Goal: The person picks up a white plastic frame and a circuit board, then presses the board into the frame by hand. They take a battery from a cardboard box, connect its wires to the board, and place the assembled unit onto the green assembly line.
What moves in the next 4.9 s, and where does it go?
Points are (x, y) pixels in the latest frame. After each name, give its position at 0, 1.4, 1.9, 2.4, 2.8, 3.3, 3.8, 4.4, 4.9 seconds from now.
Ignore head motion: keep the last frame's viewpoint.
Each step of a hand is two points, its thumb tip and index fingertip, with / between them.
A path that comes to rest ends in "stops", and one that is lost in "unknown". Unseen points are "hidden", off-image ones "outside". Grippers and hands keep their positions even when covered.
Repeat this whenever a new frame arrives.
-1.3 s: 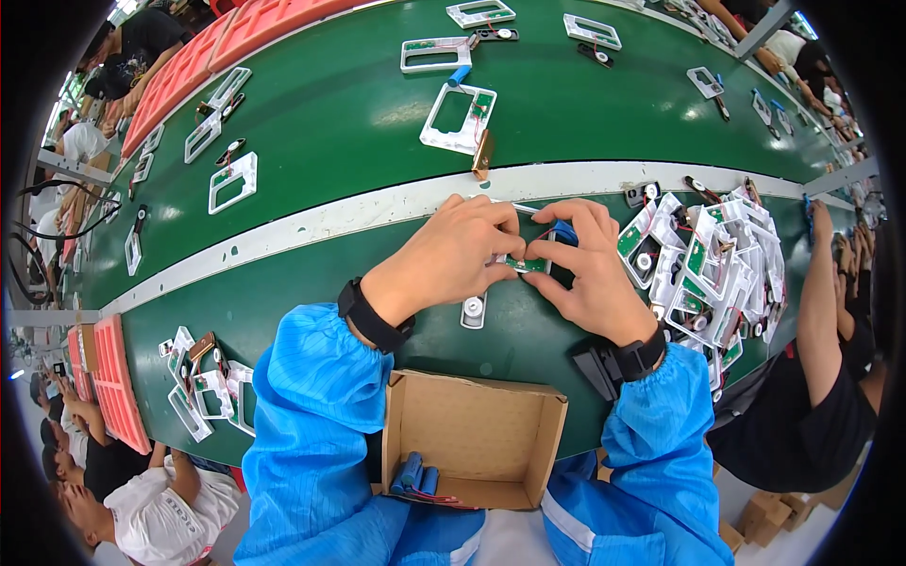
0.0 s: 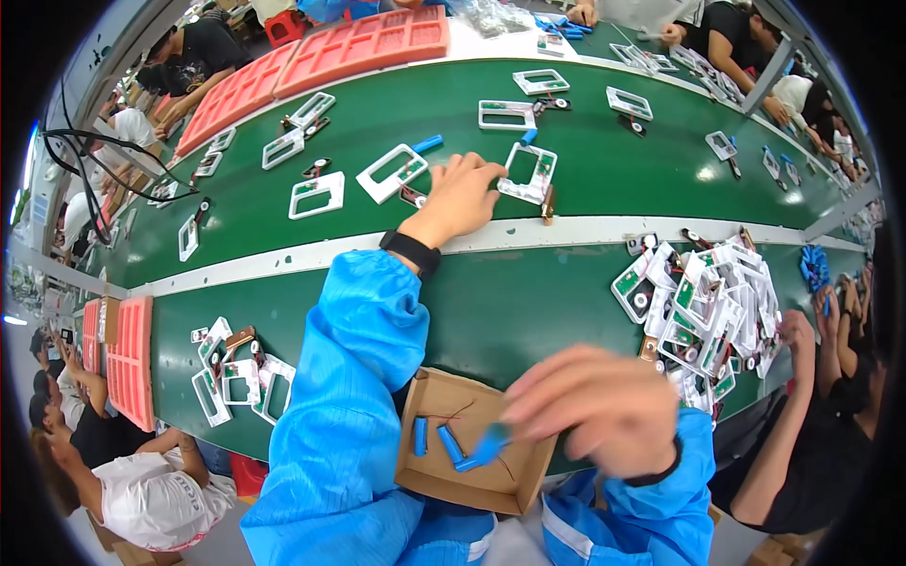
white plastic frame with circuit board: hidden (555, 273) (555, 273) (547, 303) (544, 298) (546, 299) (546, 299) (543, 293) (529, 269)
blue battery with wires: (491, 444) (594, 342) (580, 323) (593, 309) (588, 318) (586, 323) (586, 323) (581, 300) (577, 291)
left hand: (485, 194)/(493, 175) (543, 311)/(550, 301) (533, 344)/(544, 325) (490, 352)/(521, 330) (520, 333)/(543, 308) (526, 337)/(538, 323) (526, 341)/(538, 325) (524, 335)/(533, 319) (516, 306)/(523, 290)
right hand: (586, 440)/(543, 418) (566, 305)/(561, 319) (551, 326)/(551, 328) (564, 305)/(565, 302) (559, 317)/(563, 313) (559, 325)/(562, 319) (559, 327)/(562, 322) (559, 332)/(559, 316) (557, 346)/(562, 328)

